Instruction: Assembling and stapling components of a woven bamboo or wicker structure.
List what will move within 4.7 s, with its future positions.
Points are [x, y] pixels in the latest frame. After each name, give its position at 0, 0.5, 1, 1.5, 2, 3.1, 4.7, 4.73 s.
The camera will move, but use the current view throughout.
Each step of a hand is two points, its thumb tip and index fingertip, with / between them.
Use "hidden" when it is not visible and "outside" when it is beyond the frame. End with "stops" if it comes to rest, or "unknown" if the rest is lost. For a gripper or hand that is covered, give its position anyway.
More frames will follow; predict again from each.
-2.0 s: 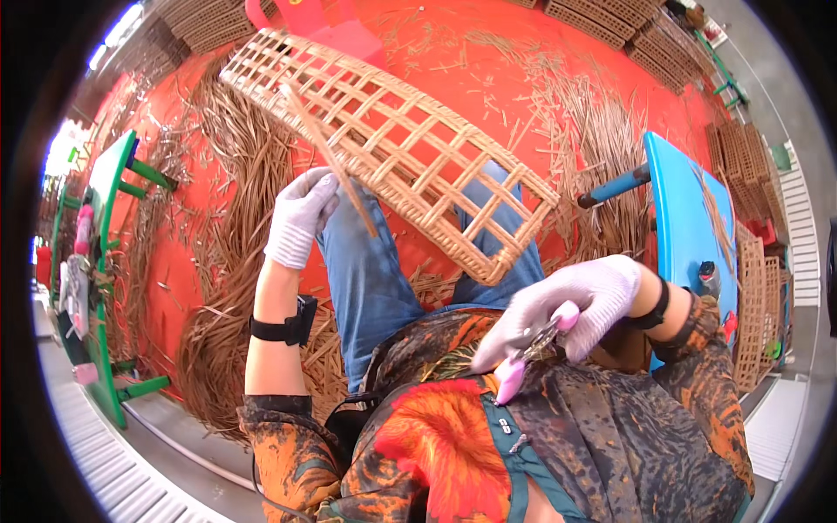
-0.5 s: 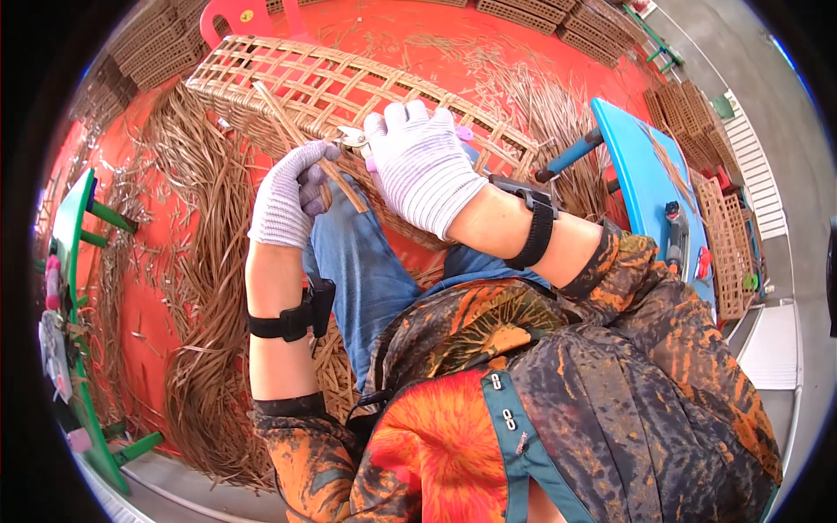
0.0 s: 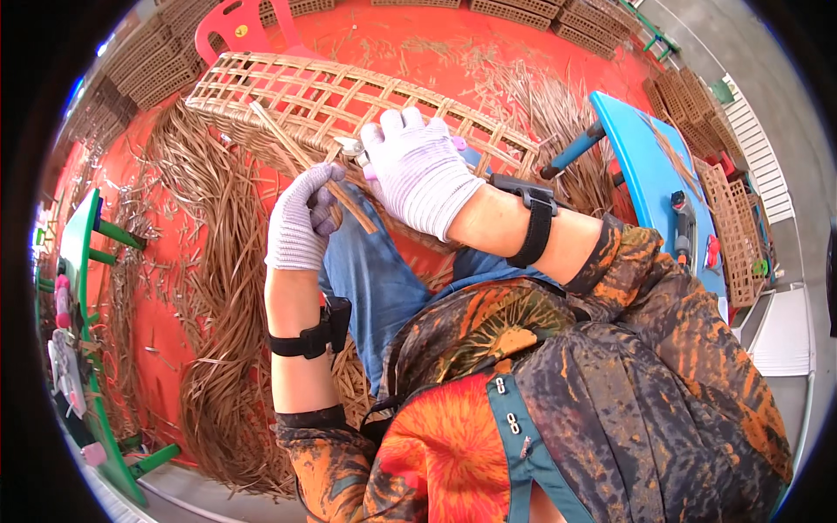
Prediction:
woven wicker basket: [347, 115] [350, 120] [360, 143] [360, 143] [330, 191] [330, 173] [353, 183] [353, 183]
pink-handled cutters: [357, 150] [355, 153] [542, 62] [643, 161] [663, 192] hidden hidden hidden
thin tan wicker strip: [311, 166] [310, 176] [266, 152] [266, 152] [207, 167] [117, 169] [284, 141] [284, 141]
left hand: [320, 166]/[336, 172] [320, 176]/[333, 185] [286, 365]/[276, 359] [250, 140]/[240, 98] [166, 178]/[173, 181] [141, 190]/[164, 180] [229, 192]/[231, 159] [229, 190]/[231, 160]
right hand: [371, 170]/[377, 136] [369, 175]/[376, 143] [528, 79]/[537, 52] [633, 163]/[644, 159] [651, 189]/[665, 193] [428, 63]/[413, 69] [269, 119]/[280, 132] [270, 121]/[281, 132]

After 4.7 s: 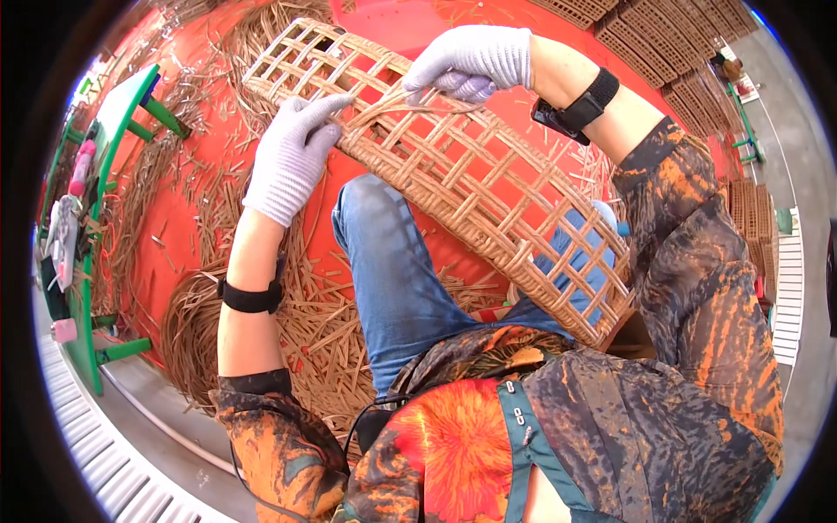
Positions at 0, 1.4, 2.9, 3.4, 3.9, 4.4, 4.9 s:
woven wicker basket: [451, 177] [447, 175] [423, 184] [402, 189] [331, 217] [294, 218] [230, 302]
thin tan wicker strip: [405, 109] [401, 105] hidden hidden hidden hidden [203, 127]
left hand: [326, 133]/[341, 102] [331, 140]/[332, 126] [301, 145]/[298, 158] [275, 77]/[286, 82] [160, 110]/[170, 113] [66, 238]/[78, 245] [61, 228]/[71, 238]
right hand: [407, 87]/[412, 102] [365, 97]/[384, 101] [426, 131]/[422, 119] [404, 87]/[400, 108] [263, 178]/[268, 172] [149, 341]/[195, 211] [201, 147]/[196, 141]

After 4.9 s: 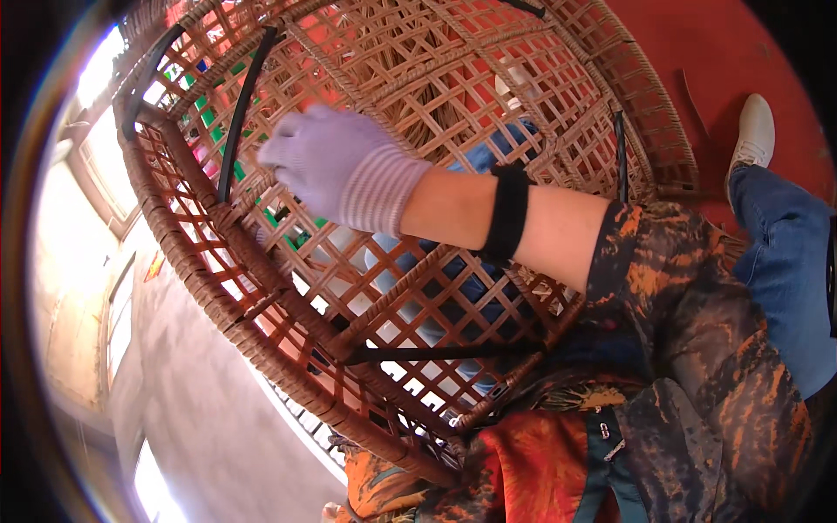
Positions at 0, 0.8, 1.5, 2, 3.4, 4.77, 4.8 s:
woven wicker basket: [399, 222] [389, 249] [392, 263] [390, 253] [436, 227] [417, 192] [417, 193]
thin tan wicker strip: [268, 137] [234, 221] [227, 224] [235, 203] hidden hidden hidden
left hand: [230, 259]/[243, 247] [210, 264]/[224, 253] [194, 260]/[205, 249] [208, 251]/[219, 240] [232, 226]/[241, 213] [195, 231]/[216, 208] [195, 230]/[216, 206]
right hand: [279, 170]/[271, 160] [252, 219]/[233, 208] [248, 232]/[222, 217] [239, 206]/[235, 192] [253, 214]/[301, 191] [280, 165]/[274, 155] [276, 163]/[268, 152]

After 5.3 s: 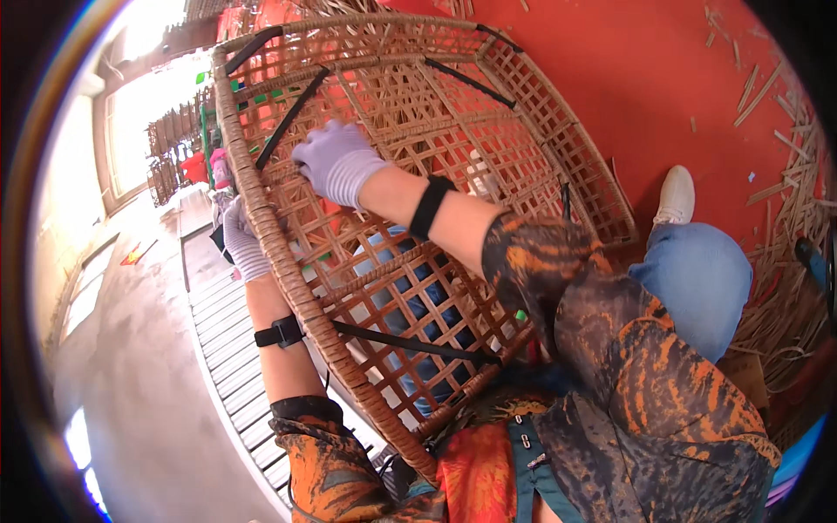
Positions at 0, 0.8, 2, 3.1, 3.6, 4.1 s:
woven wicker basket: [412, 222] [478, 152] [409, 175] [412, 177] [419, 167] [430, 169]
left hand: [232, 202]/[247, 198] [326, 80]/[332, 95] [315, 136]/[325, 139] [304, 119]/[311, 124] [328, 127]/[335, 142] [337, 120]/[346, 132]
right hand: [292, 177]/[296, 163] [507, 178]/[521, 165] [530, 220]/[559, 201] [533, 212]/[558, 202] stops

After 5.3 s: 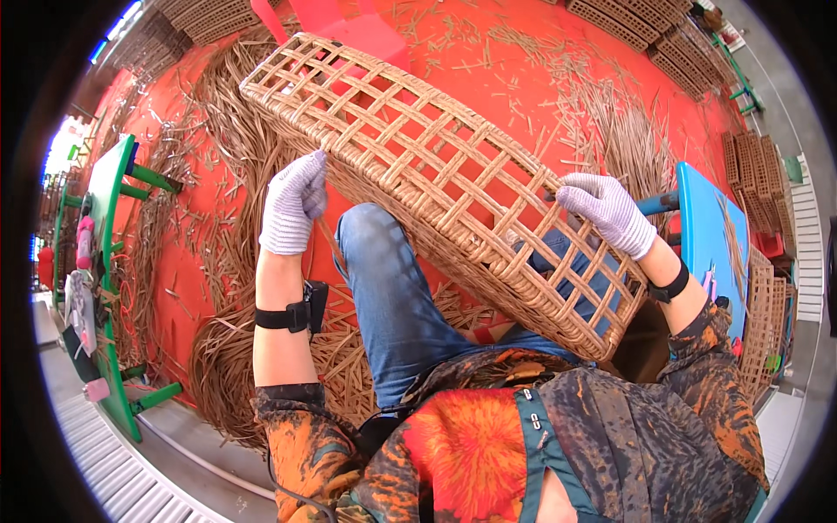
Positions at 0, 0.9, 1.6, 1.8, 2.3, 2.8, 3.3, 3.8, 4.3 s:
woven wicker basket: [445, 190] [447, 197] [425, 190] [440, 191] [464, 192] [445, 184] [422, 171] [407, 166] [408, 166]
gray pneumatic staple gun: [722, 309] [722, 309] [722, 309] [722, 309] [721, 328] [783, 210] [416, 13] [382, 39] [360, 51]
thin tan wicker strip: [328, 238] [328, 222] hidden hidden hidden [335, 237] [329, 217] [325, 213] [330, 210]
left hand: [312, 154]/[310, 177] [318, 153]/[319, 172] [278, 158]/[291, 145] [288, 150]/[308, 146] [323, 134]/[318, 153] [319, 145]/[322, 165] [330, 152]/[338, 171] [335, 155]/[346, 174] [335, 158]/[348, 175]
right hand: [561, 195]/[554, 197] [557, 189]/[550, 193] [756, 274]/[758, 276] [731, 361]/[732, 364] [708, 336]/[726, 330] [777, 211]/[774, 210] [456, 31]/[456, 9] [439, 62]/[380, 12] [415, 56]/[392, 38]

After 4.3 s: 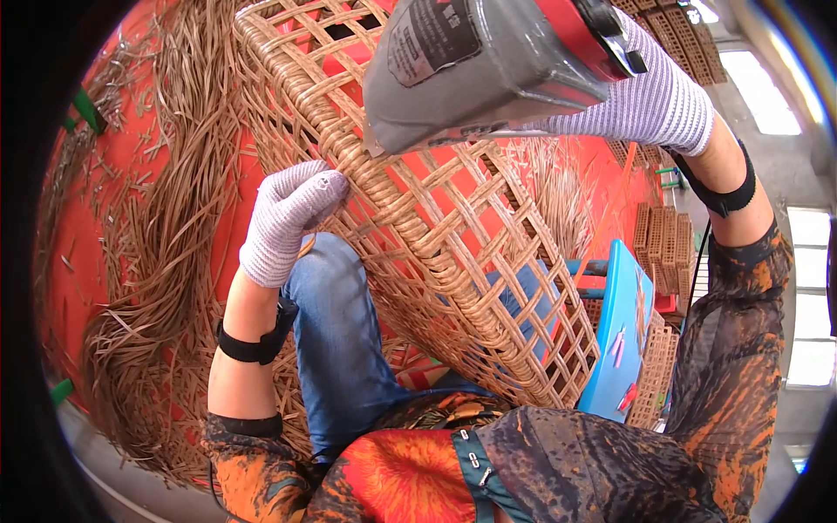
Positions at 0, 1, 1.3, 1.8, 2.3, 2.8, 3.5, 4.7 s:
woven wicker basket: [425, 216] [422, 222] [427, 222] [444, 226] [402, 221] [394, 192] [403, 189] [387, 136]
pink-handled cutters: [617, 345] [617, 345] [617, 345] [617, 345] [617, 345] [638, 325] [313, 72] [292, 68]
gray pneumatic staple gun: [490, 76] [458, 71] [522, 69] [679, 267] [629, 358] hidden hidden [681, 370]
thin tan wicker strip: [310, 243] [305, 239] [305, 241] hidden hidden hidden [229, 90] [251, 105]
left hand: [335, 176]/[341, 201] [332, 173]/[337, 202] [331, 172]/[331, 202] [307, 156]/[302, 187] [314, 133]/[326, 119] [221, 81]/[236, 84] [245, 38]/[252, 64] [248, 85]/[255, 110]
right hand: [541, 124]/[525, 83] [523, 111]/[503, 76] [515, 117]/[496, 71] [658, 263]/[652, 250] [616, 363]/[622, 369] [623, 298]/[624, 295] [339, 106]/[363, 68] [304, 105]/[323, 78]

